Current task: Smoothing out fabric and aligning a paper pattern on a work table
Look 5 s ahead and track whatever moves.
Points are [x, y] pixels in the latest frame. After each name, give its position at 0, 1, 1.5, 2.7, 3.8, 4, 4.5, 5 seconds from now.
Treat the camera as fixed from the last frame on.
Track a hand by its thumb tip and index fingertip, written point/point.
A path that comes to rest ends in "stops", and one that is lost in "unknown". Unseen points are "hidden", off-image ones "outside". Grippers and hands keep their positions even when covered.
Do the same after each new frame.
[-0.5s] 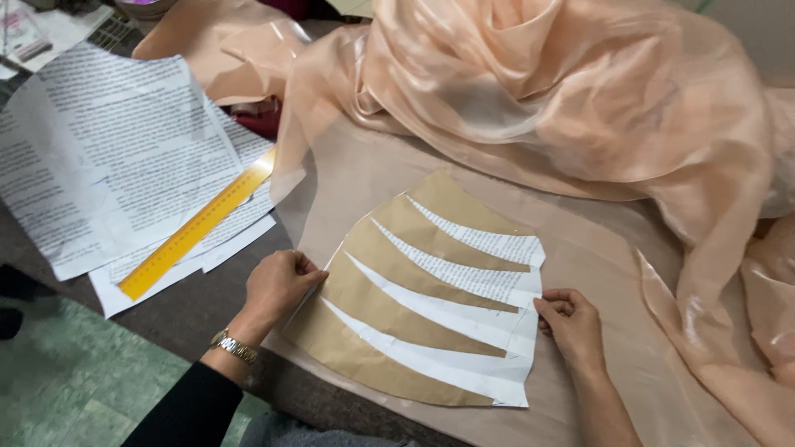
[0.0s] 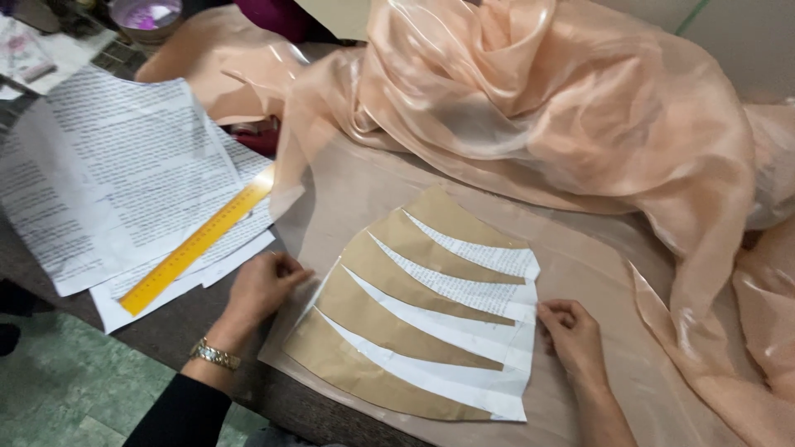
yellow ruler: [199, 241] [178, 233] [317, 285] [204, 217] [354, 272] [357, 268] stops
brown and white paper pattern: [420, 310] [422, 303] [420, 316] [437, 301] stops
shiny peach fabric: [565, 168] [565, 168] [565, 168] [565, 168] [543, 140] [543, 137] [542, 134] [473, 132]
left hand: [309, 273]/[296, 277] [184, 234]/[170, 244] [277, 368]/[278, 367] [330, 303]/[298, 273] [308, 357]/[303, 335] [310, 352]/[306, 331] [311, 352]/[307, 332] [312, 358]/[309, 337]
right hand: [539, 307]/[543, 309] [550, 288]/[544, 293] [505, 247]/[502, 255] [344, 322]/[358, 297] [468, 172]/[454, 160] [473, 158]/[459, 147] [467, 159]/[452, 149] [437, 177]/[417, 170]

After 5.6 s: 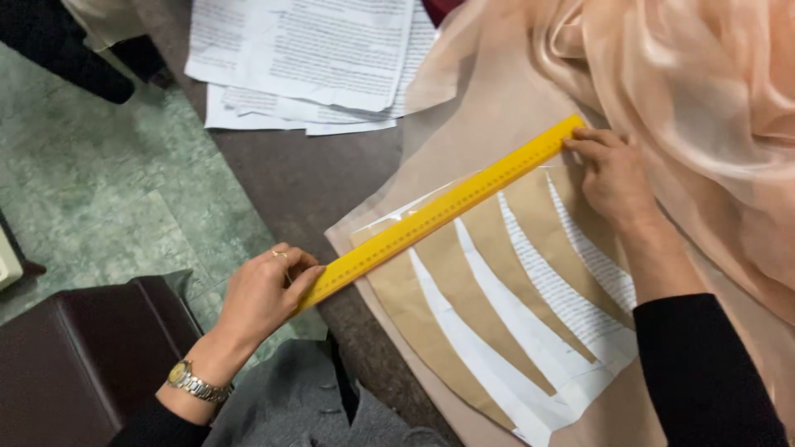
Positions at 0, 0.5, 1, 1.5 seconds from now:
yellow ruler: [437, 214] [451, 203] stops
left hand: [319, 271]/[315, 271] [338, 279]/[333, 269] stops

